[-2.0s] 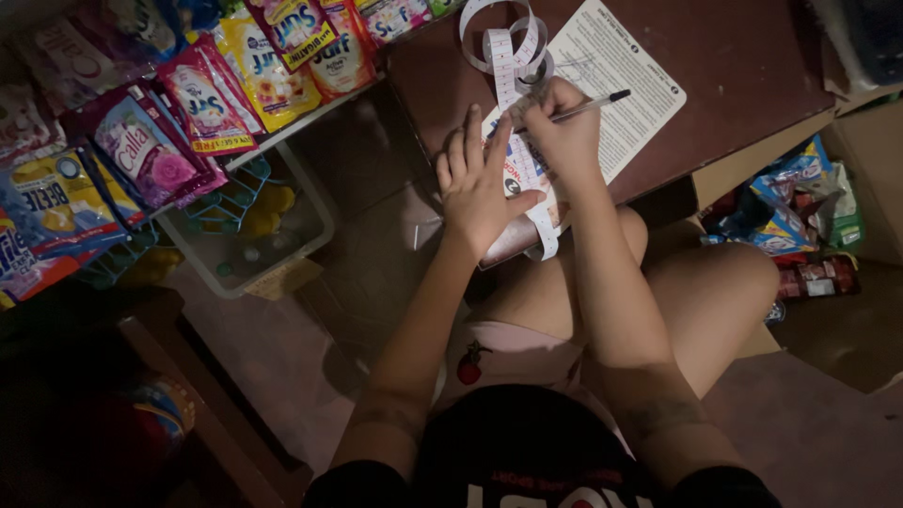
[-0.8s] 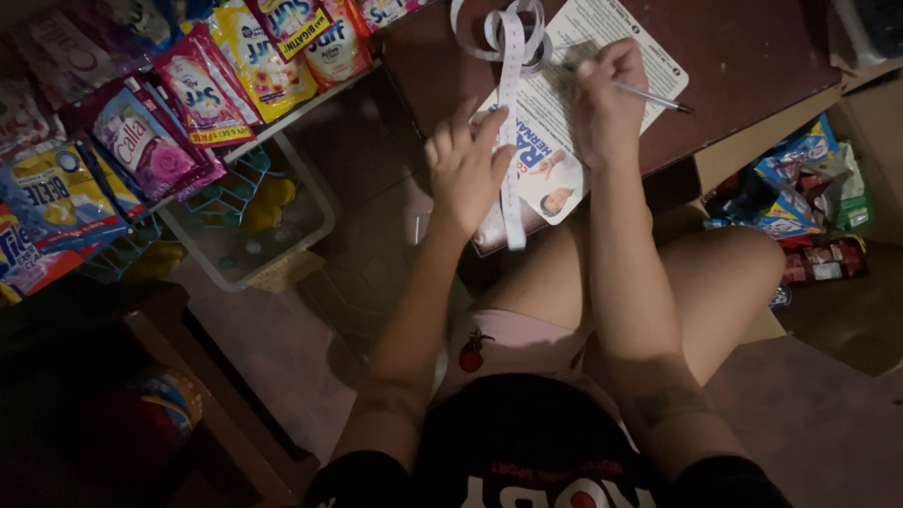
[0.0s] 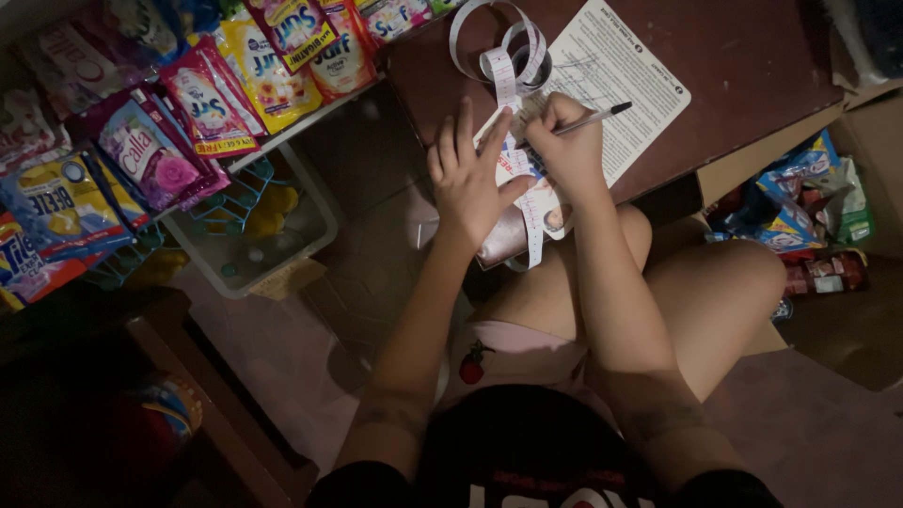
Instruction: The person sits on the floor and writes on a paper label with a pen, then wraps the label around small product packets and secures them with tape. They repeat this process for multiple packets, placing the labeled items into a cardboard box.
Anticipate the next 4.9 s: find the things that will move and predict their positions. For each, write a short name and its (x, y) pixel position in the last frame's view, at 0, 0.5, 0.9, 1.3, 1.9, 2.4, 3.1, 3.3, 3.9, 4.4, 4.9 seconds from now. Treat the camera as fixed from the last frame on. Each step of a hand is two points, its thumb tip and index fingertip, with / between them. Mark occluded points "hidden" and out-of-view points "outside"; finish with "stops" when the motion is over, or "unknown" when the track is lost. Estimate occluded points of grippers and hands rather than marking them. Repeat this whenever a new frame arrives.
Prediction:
black-tipped ballpoint pen: (581, 123) (582, 124) (592, 119) (577, 124) (586, 116) (647, 126) (649, 77) (663, 82) (700, 97) (700, 97) hidden
roll of white label stickers with loose strip: (504, 85) (504, 88) (503, 88) (505, 88) (505, 89) (507, 91) (543, 84) (605, 123) (664, 168) (599, 114) (521, 105)
strip of blue milk sachets: (793, 195) (793, 195) (793, 195) (793, 195) (793, 195) (793, 195) (793, 195) (793, 195) (775, 223) (683, 233) (605, 105)
left hand: (531, 184)/(507, 111) (530, 185)/(506, 111) (532, 184)/(505, 111) (536, 184)/(505, 112) (533, 184)/(504, 111) (525, 161)/(508, 116) (541, 155)/(559, 131) (629, 203)/(649, 166) (684, 228)/(699, 219) (570, 200)/(590, 170) (515, 163)/(525, 139)
right hand: (531, 123)/(552, 138) (533, 122)/(554, 134) (547, 113)/(562, 125) (534, 113)/(551, 127) (537, 116)/(555, 127) (622, 73)/(609, 84) (666, 97)/(698, 25) (643, 152)/(649, 130) (745, 239)/(762, 227) (713, 232)/(723, 188) (589, 140)/(605, 106)

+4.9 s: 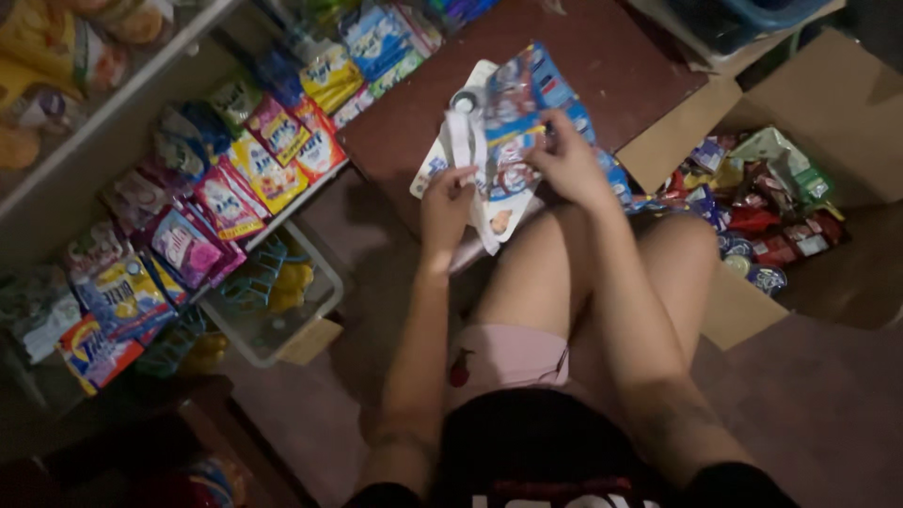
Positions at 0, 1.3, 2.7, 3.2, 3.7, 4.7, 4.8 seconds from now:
roll of white label stickers with loose strip: (463, 141) (506, 157) (492, 157) (497, 156) (483, 124) stops
strip of blue milk sachets: (525, 124) (548, 110) (548, 110) (548, 110) (545, 118) (544, 149) (543, 146)
left hand: (471, 186)/(474, 166) (510, 207)/(501, 139) (520, 218)/(532, 156) (518, 224)/(529, 187) (510, 168)/(504, 151) (546, 214)/(491, 151) (542, 214)/(491, 149)
right hand: (526, 155)/(533, 128) (525, 181)/(531, 153) (539, 207)/(536, 203) (559, 195)/(558, 191) (558, 163)/(553, 178) (553, 180)/(551, 174) (544, 186)/(542, 179)

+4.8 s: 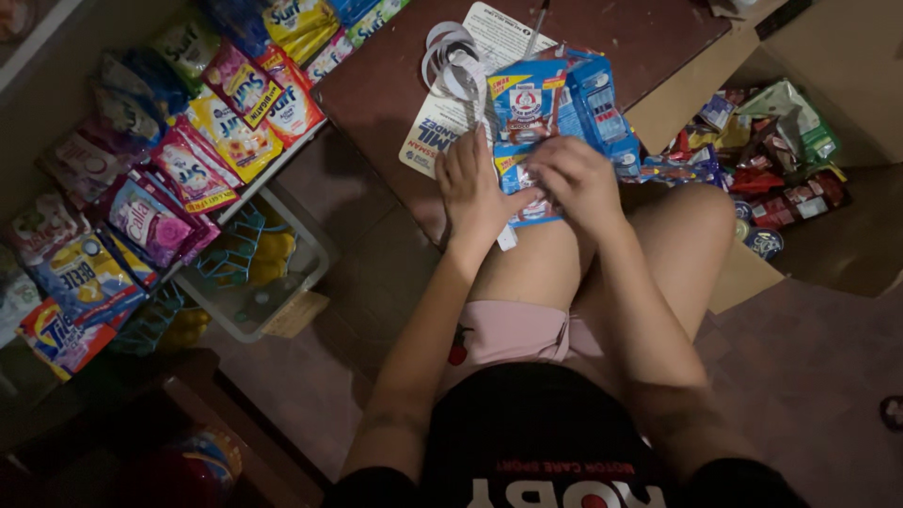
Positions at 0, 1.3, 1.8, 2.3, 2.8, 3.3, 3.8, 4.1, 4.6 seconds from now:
roll of white label stickers with loose strip: (471, 87) (483, 107) (497, 130) (486, 132) (482, 128) (458, 109) (491, 84) (496, 93) (493, 92)
strip of blue milk sachets: (539, 127) (545, 120) (545, 120) (545, 120) (545, 120) (538, 133) (545, 156) (543, 162) (536, 166)
left hand: (537, 196)/(479, 126) (496, 178)/(494, 144) (509, 203)/(488, 160) (498, 190)/(470, 143) (492, 186)/(465, 139) (470, 164)/(477, 153) (521, 142)/(521, 130) (533, 173)/(522, 138) (532, 179)/(522, 140)
right hand: (540, 168)/(537, 161) (556, 177)/(553, 160) (521, 197)/(524, 173) (513, 208)/(511, 198) (514, 204)/(513, 198) (566, 139)/(575, 129) (574, 166)/(623, 114) (575, 166)/(573, 158) (551, 163)/(562, 103)

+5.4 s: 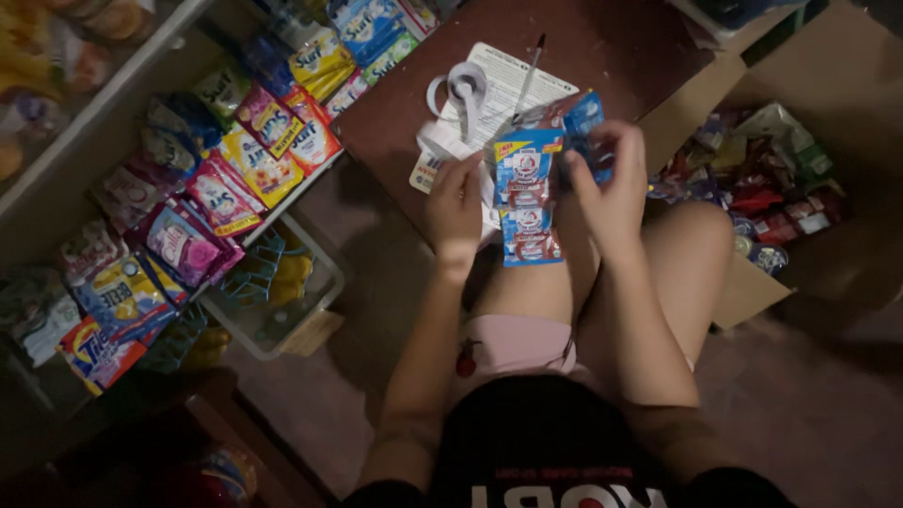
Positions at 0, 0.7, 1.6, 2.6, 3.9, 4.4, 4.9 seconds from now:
roll of white label stickers with loose strip: (454, 124) (499, 171) (506, 152) (519, 184) (560, 182) (568, 176) (558, 178)
strip of blue milk sachets: (533, 169) (556, 174) (556, 174) (574, 275) (582, 290) stops
left hand: (475, 172)/(479, 154) (517, 218)/(511, 170) (520, 232)/(517, 170) (545, 306)/(551, 266) (549, 262)/(579, 201) (572, 248)/(579, 193) (560, 217)/(554, 166)
right hand: (569, 156)/(592, 137) (545, 218)/(556, 195) (553, 225)/(555, 216) (606, 230)/(621, 201) (588, 257)/(596, 241) (583, 253)/(585, 235) (611, 238)/(620, 229)

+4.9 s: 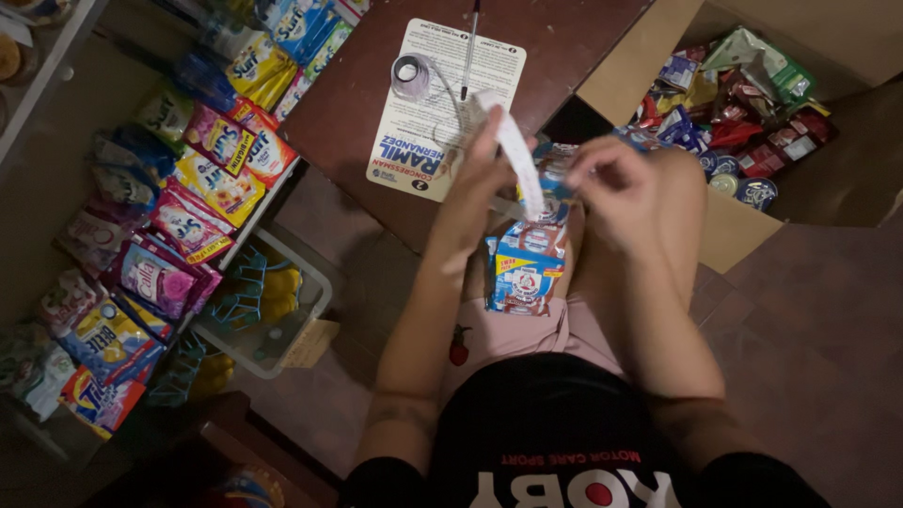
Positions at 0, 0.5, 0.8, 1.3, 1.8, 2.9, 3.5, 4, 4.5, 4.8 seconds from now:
roll of white label stickers with loose strip: (502, 127) (489, 127) (491, 128) (482, 160) (489, 164) (516, 135) (519, 125) (475, 123) (464, 144) (465, 142)
strip of blue milk sachets: (531, 237) (531, 237) (546, 220) (531, 240) (524, 260) (525, 247) (525, 247) (532, 235) (541, 233) (542, 234)
left hand: (510, 166)/(499, 116) (523, 175)/(517, 164) (546, 173)/(534, 178) (499, 257)/(485, 257) (503, 261)/(489, 262) (526, 206)/(532, 137) (531, 190)/(533, 130) (503, 146)/(460, 96) (535, 192)/(484, 140) (529, 190)/(481, 143)
right hand: (569, 178)/(576, 166) (565, 149)/(557, 109) (587, 114)/(596, 83) (554, 222)/(542, 188) (524, 232)/(537, 200) (546, 205)/(550, 183) (560, 202)/(554, 189) (592, 154)/(593, 129) (560, 175)/(563, 145) (561, 179)/(581, 151)

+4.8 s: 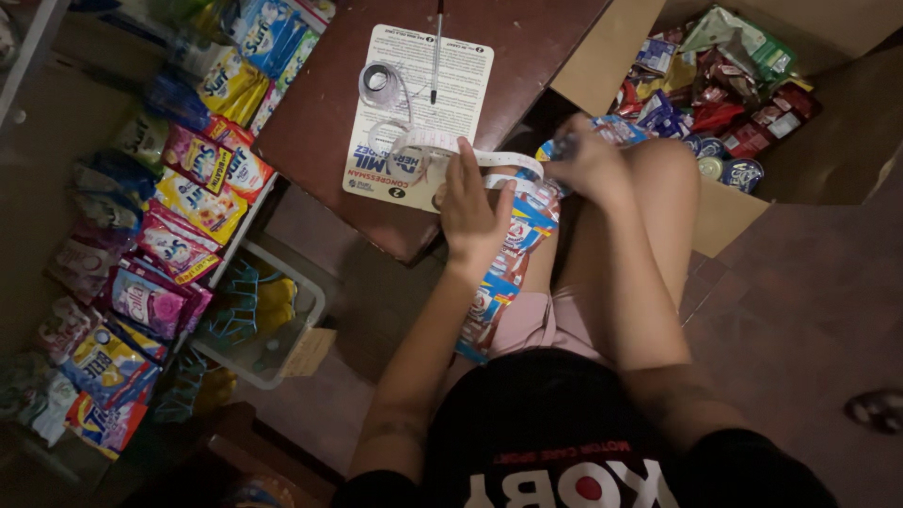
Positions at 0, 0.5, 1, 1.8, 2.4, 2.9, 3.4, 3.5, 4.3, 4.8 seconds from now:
roll of white label stickers with loose strip: (440, 141) (479, 117) (493, 106) (480, 98) (497, 105) (482, 158) (451, 153) (474, 138) (442, 129) (442, 124)
strip of blue milk sachets: (526, 229) (516, 234) (516, 234) (516, 234) (529, 216) (515, 225) (494, 255) (494, 255) (513, 242) (500, 254)
left hand: (511, 185)/(457, 142) (510, 165)/(500, 120) (527, 141)/(536, 118) (507, 138)/(504, 100) (568, 131)/(550, 118) (498, 227)/(465, 222) (479, 186)/(464, 186) (500, 188)/(486, 145) (506, 190)/(499, 127) (510, 182)/(490, 122)
right hand: (544, 170)/(562, 140) (565, 150)/(566, 137) (541, 183)/(540, 151) (564, 163)/(570, 157) (589, 126)/(613, 98) (602, 145)/(613, 111) (536, 208)/(533, 185) (535, 200)/(538, 179) (561, 161)/(560, 136) (550, 190)/(546, 148)

